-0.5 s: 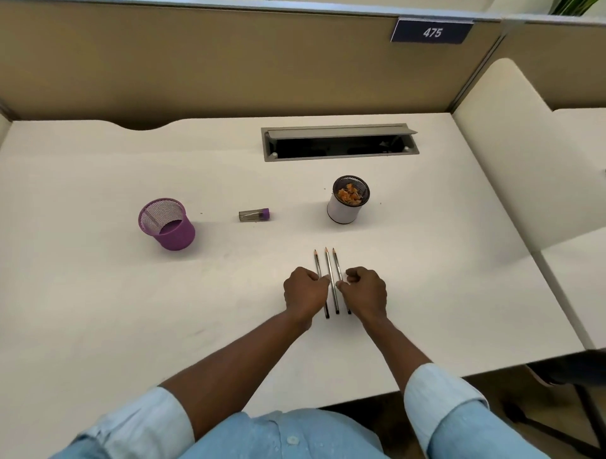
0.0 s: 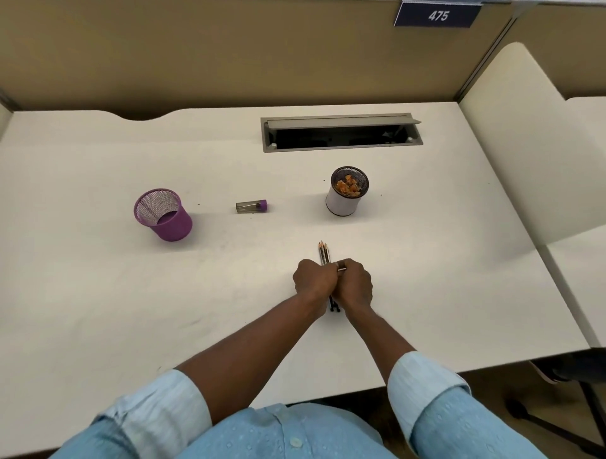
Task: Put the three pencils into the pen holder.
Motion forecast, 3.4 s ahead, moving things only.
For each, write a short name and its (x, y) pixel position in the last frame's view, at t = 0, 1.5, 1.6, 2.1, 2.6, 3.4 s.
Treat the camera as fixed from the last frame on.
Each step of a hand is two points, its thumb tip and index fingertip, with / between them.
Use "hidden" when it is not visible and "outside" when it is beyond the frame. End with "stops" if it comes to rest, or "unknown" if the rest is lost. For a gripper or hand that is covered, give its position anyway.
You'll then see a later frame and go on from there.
bunch of three pencils: (329, 276) (319, 277) (311, 273) (229, 230) (121, 182) (150, 201)
left hand: (334, 268)/(327, 274) (319, 274)/(315, 273) (311, 269)/(308, 267) (229, 234)/(223, 234) (121, 185)/(113, 185) (146, 203)/(143, 203)
right hand: (336, 277)/(332, 270) (321, 280)/(316, 270) (314, 274)/(309, 265) (239, 237)/(230, 228) (139, 190)/(131, 183) (159, 202)/(157, 196)

